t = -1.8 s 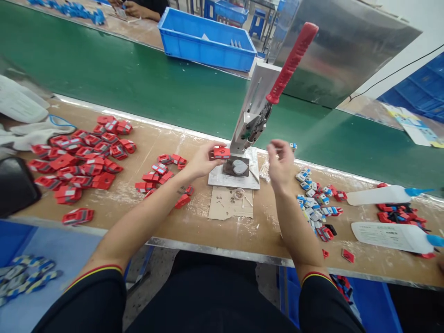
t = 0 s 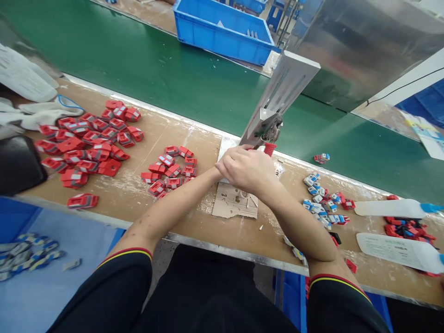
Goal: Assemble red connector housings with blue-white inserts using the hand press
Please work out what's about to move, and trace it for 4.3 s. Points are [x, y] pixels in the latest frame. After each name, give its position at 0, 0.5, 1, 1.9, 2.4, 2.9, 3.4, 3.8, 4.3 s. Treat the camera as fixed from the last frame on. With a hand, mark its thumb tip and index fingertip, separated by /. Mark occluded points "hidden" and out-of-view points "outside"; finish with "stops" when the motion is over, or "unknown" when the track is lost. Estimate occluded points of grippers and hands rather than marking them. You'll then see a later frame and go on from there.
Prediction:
red plastic housing: hidden hidden [198, 154] [230, 179] [227, 185] [231, 199] [229, 198] stops
wooden cotton swab: hidden hidden hidden hidden [268, 189] [243, 195] [236, 196] [238, 197] [252, 193]
left hand: [246, 154]/[250, 152] [221, 158]/[227, 146] [198, 160]/[200, 156] [238, 192]/[230, 174] [234, 182]/[223, 179] [234, 174]/[237, 200] [228, 173]/[236, 202] stops
right hand: [221, 158]/[228, 165] [278, 186]/[284, 203] [256, 195]/[259, 193] [248, 192]/[245, 196] [273, 188]/[277, 191] [249, 194]/[253, 197] [240, 196]/[243, 199] [241, 198]/[244, 200] [253, 196]/[255, 199]

